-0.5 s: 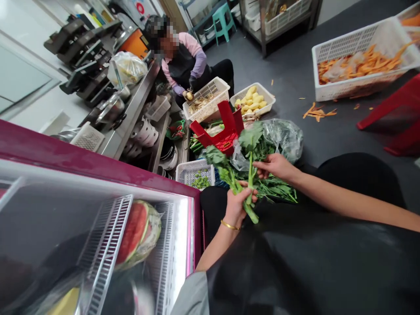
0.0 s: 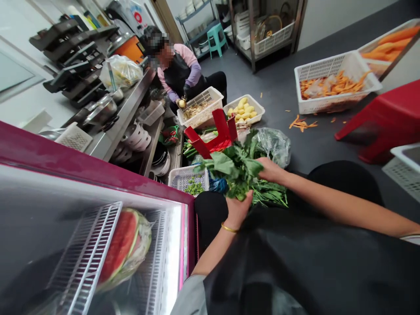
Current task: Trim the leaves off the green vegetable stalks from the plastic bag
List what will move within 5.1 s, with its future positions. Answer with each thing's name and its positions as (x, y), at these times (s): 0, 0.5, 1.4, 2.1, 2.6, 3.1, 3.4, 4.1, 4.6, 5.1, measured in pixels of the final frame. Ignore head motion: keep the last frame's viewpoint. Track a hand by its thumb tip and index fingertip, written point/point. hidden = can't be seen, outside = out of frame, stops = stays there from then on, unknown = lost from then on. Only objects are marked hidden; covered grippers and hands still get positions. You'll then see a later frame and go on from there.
bunch of green vegetable stalks: (236, 175) (233, 187) (234, 181) (232, 180) (240, 187) (258, 185) (248, 184) (242, 186) (232, 182) (240, 187)
left hand: (252, 191)/(246, 190) (239, 190)/(239, 183) (249, 186)/(243, 182) (248, 188)/(243, 185) (246, 184)/(246, 179) (264, 191)/(278, 184) (259, 186)/(253, 183) (253, 188)/(248, 183) (236, 181)/(236, 182) (250, 188)/(241, 189)
right hand: (245, 167)/(256, 175) (262, 186)/(260, 182) (244, 176)/(252, 182) (246, 178)/(257, 180) (256, 181)/(254, 182) unknown

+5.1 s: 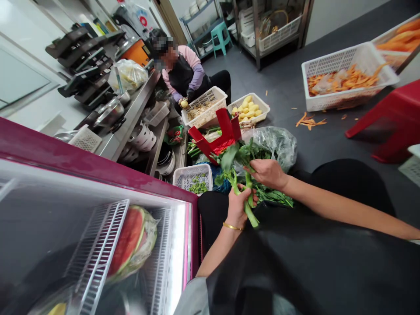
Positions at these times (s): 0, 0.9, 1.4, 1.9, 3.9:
bunch of green vegetable stalks: (241, 186) (242, 190) (243, 186) (251, 174) (236, 181)
left hand: (251, 187)/(243, 188) (249, 187)/(246, 190) (250, 186)/(245, 187) (266, 184)/(260, 186) (231, 172)/(241, 178)
right hand: (246, 168)/(252, 172) (246, 166)/(259, 171) (246, 174)/(247, 174) (304, 148)/(299, 153) unknown

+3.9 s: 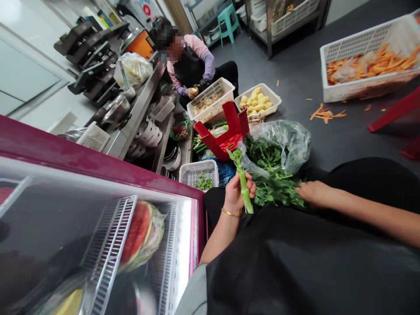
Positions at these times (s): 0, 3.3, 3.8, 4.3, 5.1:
bunch of green vegetable stalks: hidden (270, 154) (264, 145) (252, 132) (256, 139)

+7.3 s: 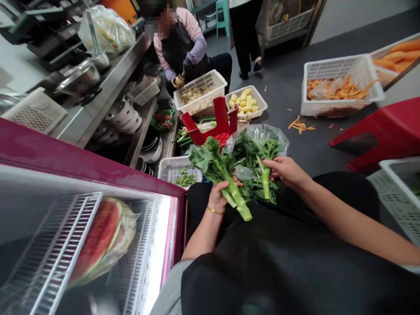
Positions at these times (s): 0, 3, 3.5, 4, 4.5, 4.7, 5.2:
bunch of green vegetable stalks: (226, 178) (218, 178) (222, 178) (229, 180) (232, 181) (226, 183) (230, 185)
left hand: (227, 183)/(231, 176) (215, 183)/(224, 177) (222, 181)/(230, 178) (226, 181)/(235, 177) (232, 183)/(240, 181) (226, 183)/(235, 179) (230, 186)/(241, 180)
right hand: (260, 162)/(265, 170) (261, 186)/(269, 189) (246, 183)/(243, 176) (238, 167)/(247, 177) (241, 162)/(245, 167) (251, 191)/(248, 189) (245, 155)/(251, 163)

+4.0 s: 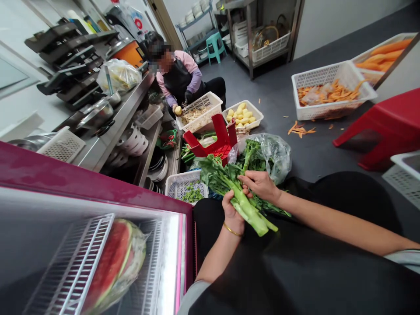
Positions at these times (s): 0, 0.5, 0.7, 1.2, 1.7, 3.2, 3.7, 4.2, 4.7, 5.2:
bunch of green vegetable stalks: (235, 191) (239, 192) (233, 194) (237, 195) (237, 191) (263, 176) (229, 194) (227, 191) (227, 192) (230, 191)
thick green vegetable stalk: hidden hidden hidden hidden hidden hidden (269, 163) (240, 169) (241, 172) (247, 170)
left hand: (233, 191)/(241, 187) (239, 193)/(246, 191) (232, 193)/(242, 189) (237, 196)/(247, 189) (240, 196)/(248, 189) (270, 183)/(274, 182) (239, 195)/(240, 189) (240, 203)/(244, 194) (236, 203)/(241, 194) (244, 208)/(246, 197)
right hand: (242, 177)/(253, 186) (244, 172)/(249, 176) (259, 200)/(256, 198) (247, 164)/(254, 171) (253, 160)/(256, 163) unknown

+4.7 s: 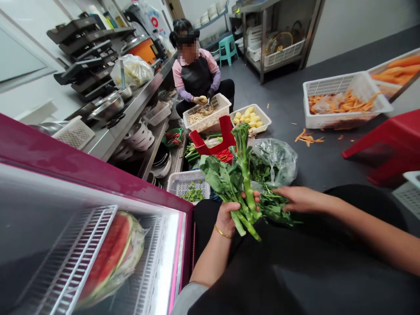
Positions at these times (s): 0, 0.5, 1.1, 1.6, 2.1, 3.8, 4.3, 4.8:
bunch of green vegetable stalks: (231, 192) (234, 192) (240, 190) (242, 195) (249, 189) (266, 183) (240, 192) (243, 187)
thick green vegetable stalk: (247, 173) (253, 172) (257, 165) (278, 178) (283, 174) hidden hidden hidden
left hand: (240, 205)/(245, 196) (247, 210)/(250, 199) (261, 209)/(255, 195) (256, 217)/(258, 206) (256, 207)/(265, 201) (275, 192)/(275, 194) (249, 194)/(250, 193) (257, 199)/(257, 196)
right hand: (278, 208)/(269, 195) (264, 189)/(261, 190) (268, 202)/(277, 208) (273, 216)/(278, 221) (282, 152)/(270, 168) (324, 173)/(313, 177) (260, 176)/(264, 179) (263, 178)/(268, 186)

